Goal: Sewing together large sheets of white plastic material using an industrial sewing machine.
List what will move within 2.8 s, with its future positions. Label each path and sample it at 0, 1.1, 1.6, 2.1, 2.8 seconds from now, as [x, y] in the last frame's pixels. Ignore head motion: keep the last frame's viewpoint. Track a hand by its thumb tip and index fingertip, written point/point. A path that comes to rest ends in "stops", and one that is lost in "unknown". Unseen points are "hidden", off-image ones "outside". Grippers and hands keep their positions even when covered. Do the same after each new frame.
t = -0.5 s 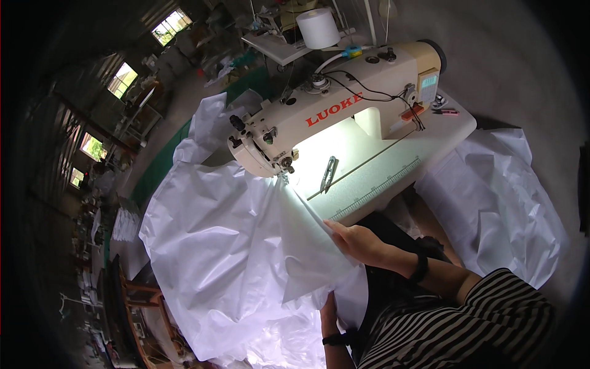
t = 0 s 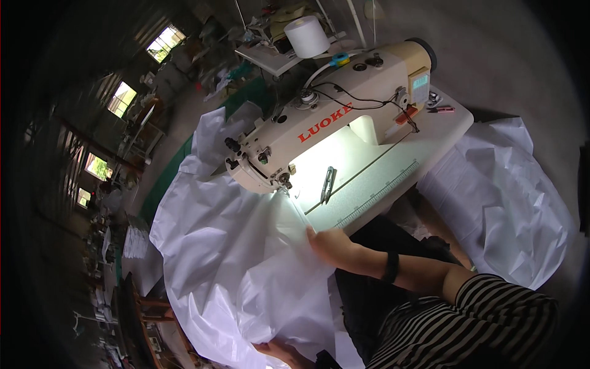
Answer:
left hand: [265, 326]/[258, 321] [251, 280]/[244, 277] [256, 283]/[251, 289] [282, 293]/[279, 297] [264, 295]/[235, 294]
right hand: [322, 245]/[310, 226] [307, 220]/[295, 203] [308, 221]/[294, 204] [303, 217]/[296, 205] [317, 270]/[309, 263]

